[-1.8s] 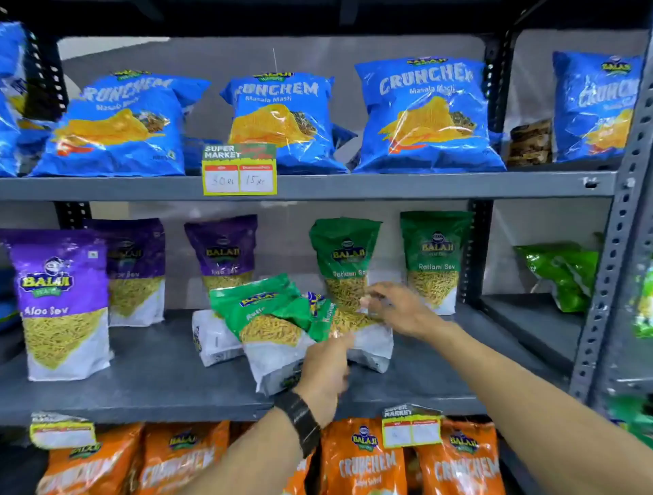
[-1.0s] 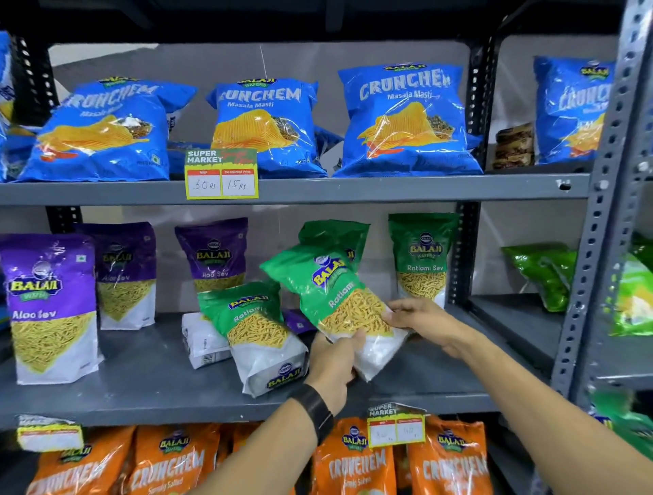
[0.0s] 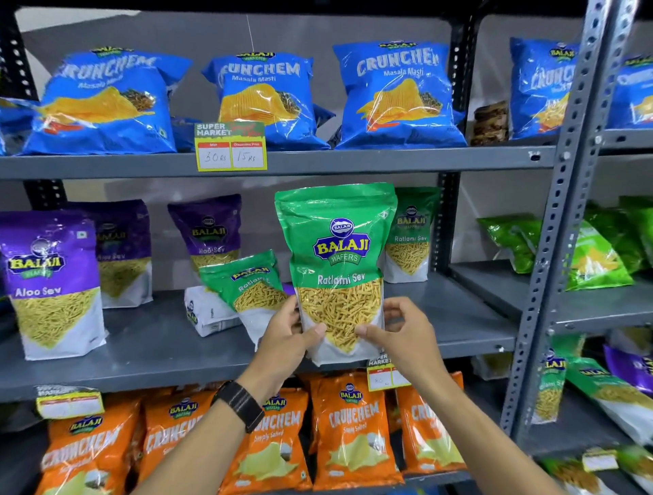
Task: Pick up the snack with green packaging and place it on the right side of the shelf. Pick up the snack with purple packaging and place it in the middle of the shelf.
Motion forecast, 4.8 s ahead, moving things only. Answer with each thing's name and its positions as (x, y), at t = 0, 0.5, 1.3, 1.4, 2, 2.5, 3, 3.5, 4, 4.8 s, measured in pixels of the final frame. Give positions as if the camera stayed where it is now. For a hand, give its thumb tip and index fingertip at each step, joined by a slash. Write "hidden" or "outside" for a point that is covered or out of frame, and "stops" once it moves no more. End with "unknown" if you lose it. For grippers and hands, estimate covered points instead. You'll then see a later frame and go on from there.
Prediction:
green Ratlami Sev pouch: (337, 276) (417, 253) (438, 259) stops
green Ratlami Sev pouch: (253, 296) (253, 296) (253, 296) (253, 296) (258, 302) (270, 296) (278, 293) (343, 256) (351, 263) (354, 262)
left hand: (328, 324)/(312, 291) (415, 292)/(391, 272) (425, 299)/(399, 272) (401, 296)/(384, 270) (258, 306)/(249, 321) (262, 337)/(260, 325) (265, 355)/(260, 324) (339, 303)/(325, 278) (325, 304)/(306, 271) (217, 305)/(214, 312)
right hand: (357, 326)/(376, 310) (430, 294)/(441, 276) (451, 300)/(467, 284) (438, 304)/(444, 288) (286, 294)/(296, 306) (290, 333)/(299, 331) (299, 350)/(309, 328) (358, 299)/(365, 281) (372, 309)/(382, 293) (227, 303)/(233, 308)

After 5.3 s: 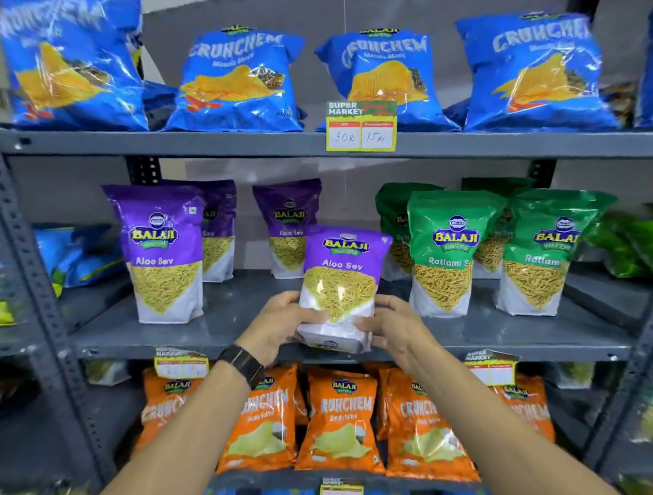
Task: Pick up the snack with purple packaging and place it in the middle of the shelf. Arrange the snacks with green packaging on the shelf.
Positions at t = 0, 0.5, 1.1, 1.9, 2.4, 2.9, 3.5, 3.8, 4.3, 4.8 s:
purple Aloo Sev pouch: (341, 288) (351, 291) (332, 255) (286, 258) (276, 259) stops
left hand: (327, 318)/(323, 305) (329, 380)/(316, 333) (313, 317)/(303, 282) (275, 303)/(262, 280) (262, 304)/(253, 283) (263, 320)/(255, 284) (455, 309)/(421, 276) (453, 312)/(427, 286) (432, 307)/(419, 288) (492, 292)/(498, 283)
right hand: (352, 326)/(358, 305) (374, 385)/(388, 334) (348, 319)/(359, 283) (302, 309)/(308, 284) (294, 309)/(303, 299) (383, 311)/(387, 288) (493, 211)/(481, 218) (486, 213)/(475, 220) (461, 293)/(463, 276) (600, 232)/(603, 228)

